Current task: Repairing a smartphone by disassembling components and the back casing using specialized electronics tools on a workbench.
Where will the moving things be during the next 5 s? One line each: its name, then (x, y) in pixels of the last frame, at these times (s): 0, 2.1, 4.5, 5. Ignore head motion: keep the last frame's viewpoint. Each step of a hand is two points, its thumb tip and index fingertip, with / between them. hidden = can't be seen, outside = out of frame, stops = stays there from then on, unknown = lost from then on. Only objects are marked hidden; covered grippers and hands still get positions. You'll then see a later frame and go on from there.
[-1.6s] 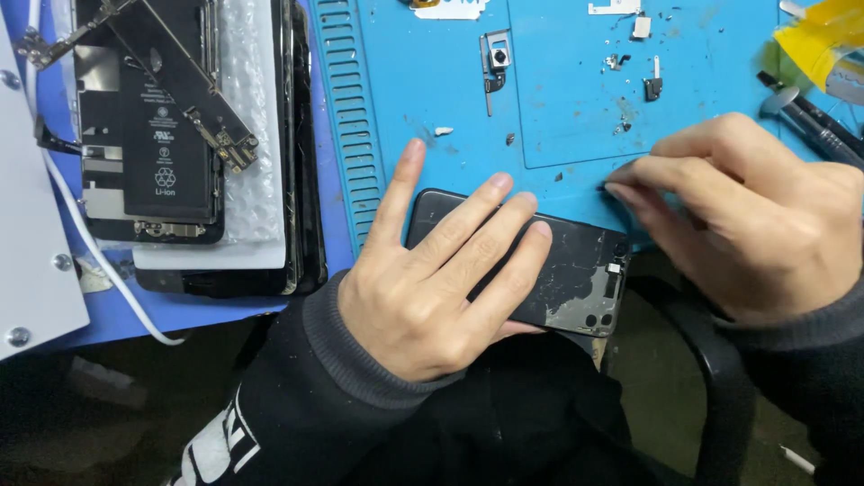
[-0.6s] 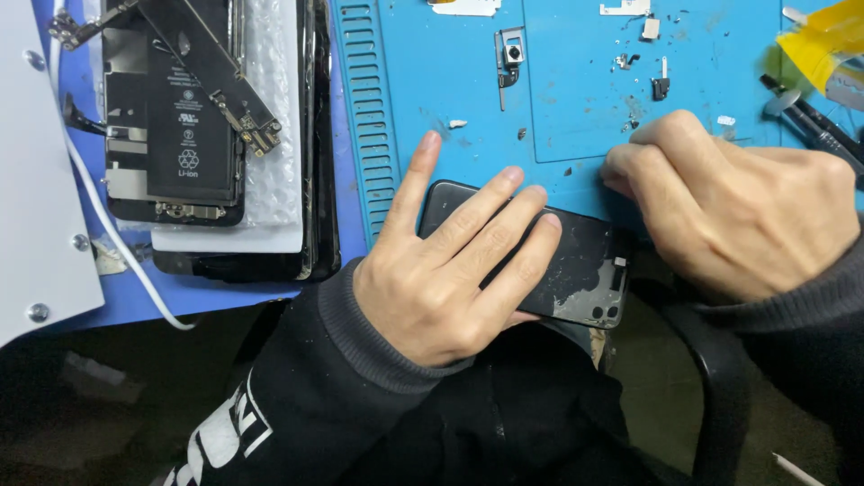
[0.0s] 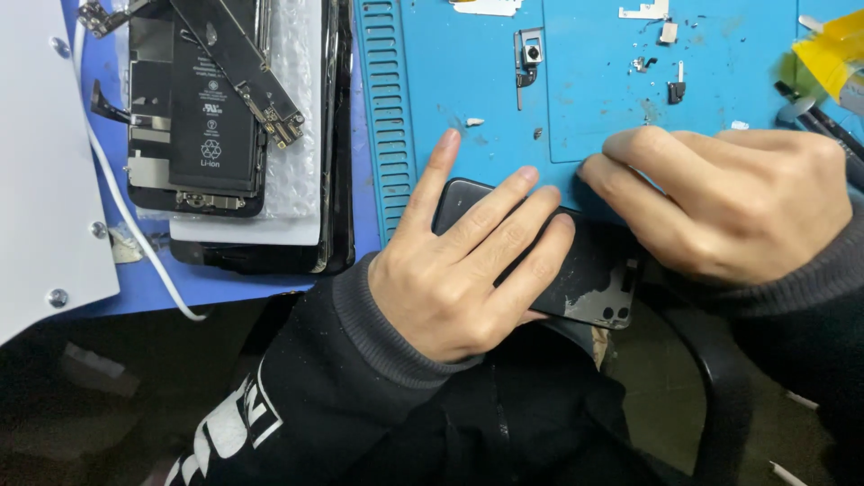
black phone housing with cracked back glass: (536, 252) (552, 277) (608, 281) (565, 244)
left hand: (546, 297)/(559, 218) (566, 336)/(568, 238) (626, 344)/(621, 237) (594, 321)/(586, 210)
right hand: (630, 188)/(601, 154) (793, 325)/(796, 309) unknown

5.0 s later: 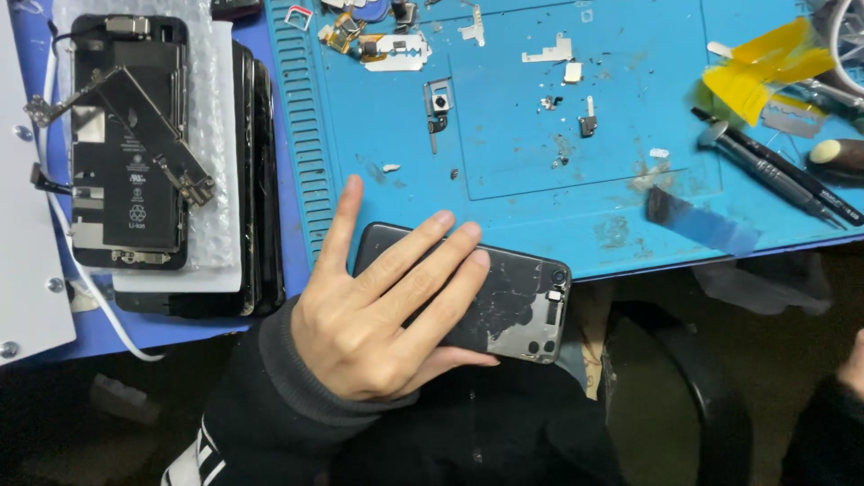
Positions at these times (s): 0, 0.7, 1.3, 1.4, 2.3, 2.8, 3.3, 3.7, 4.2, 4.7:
black phone housing with cracked back glass: (462, 292) (472, 277) (478, 258) (479, 257) (486, 259) (486, 260) (476, 269) (478, 282) (485, 313) (471, 305)
left hand: (493, 368)/(478, 259) (502, 311)/(467, 228) (403, 263)/(422, 227) (405, 264)/(425, 230) (470, 311)/(458, 234) (483, 320)/(478, 225) (473, 318)/(475, 234) (473, 336)/(473, 250) (471, 376)/(467, 289) (364, 385)/(374, 326)

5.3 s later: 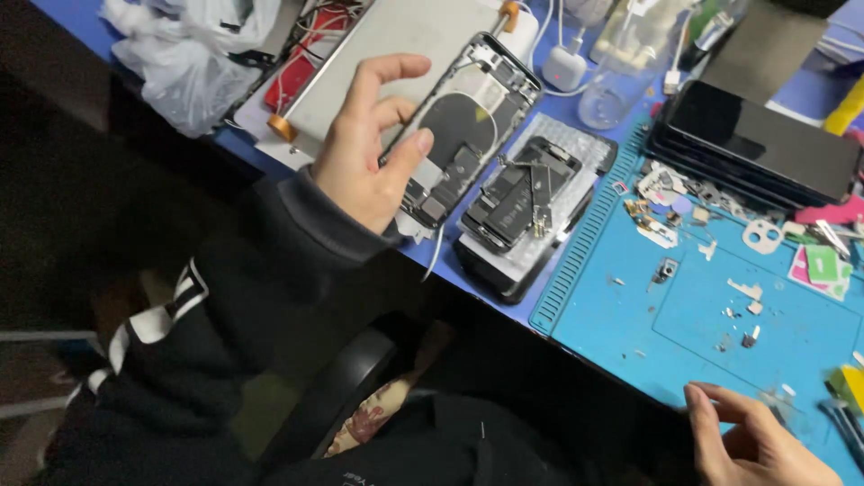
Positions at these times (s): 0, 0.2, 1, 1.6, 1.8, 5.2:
black phone housing with cracked back glass: (459, 131) (404, 81) (383, 108) stops
left hand: (429, 141)/(428, 69) (378, 91)/(375, 31) (388, 142)/(355, 28) (387, 157)/(361, 64) (391, 147)/(355, 70) (339, 158)/(336, 113)
right hand: (702, 396)/(712, 389) (679, 383)/(690, 374) (700, 374)/(709, 375) (689, 382)/(701, 375) (690, 379)/(701, 373) (695, 418)/(709, 414)

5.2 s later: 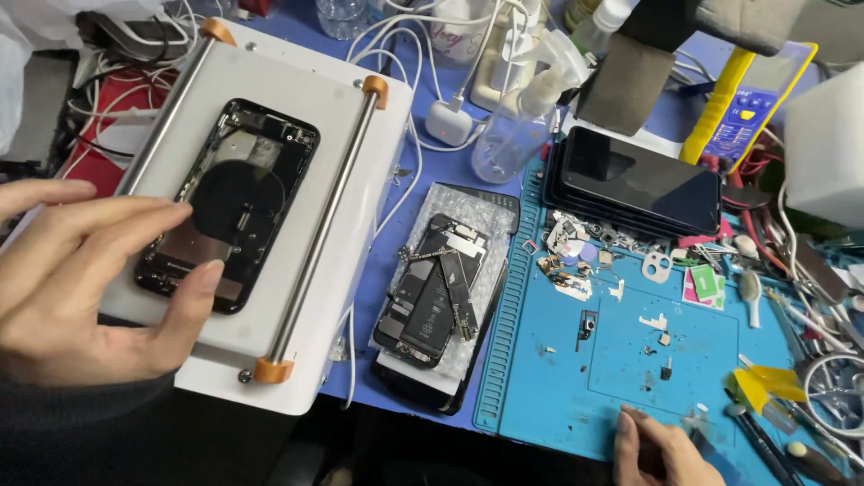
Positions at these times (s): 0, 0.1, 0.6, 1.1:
left hand: (195, 273)/(176, 217) (197, 261)/(175, 205) (204, 245)/(157, 200) (193, 244)/(153, 202)

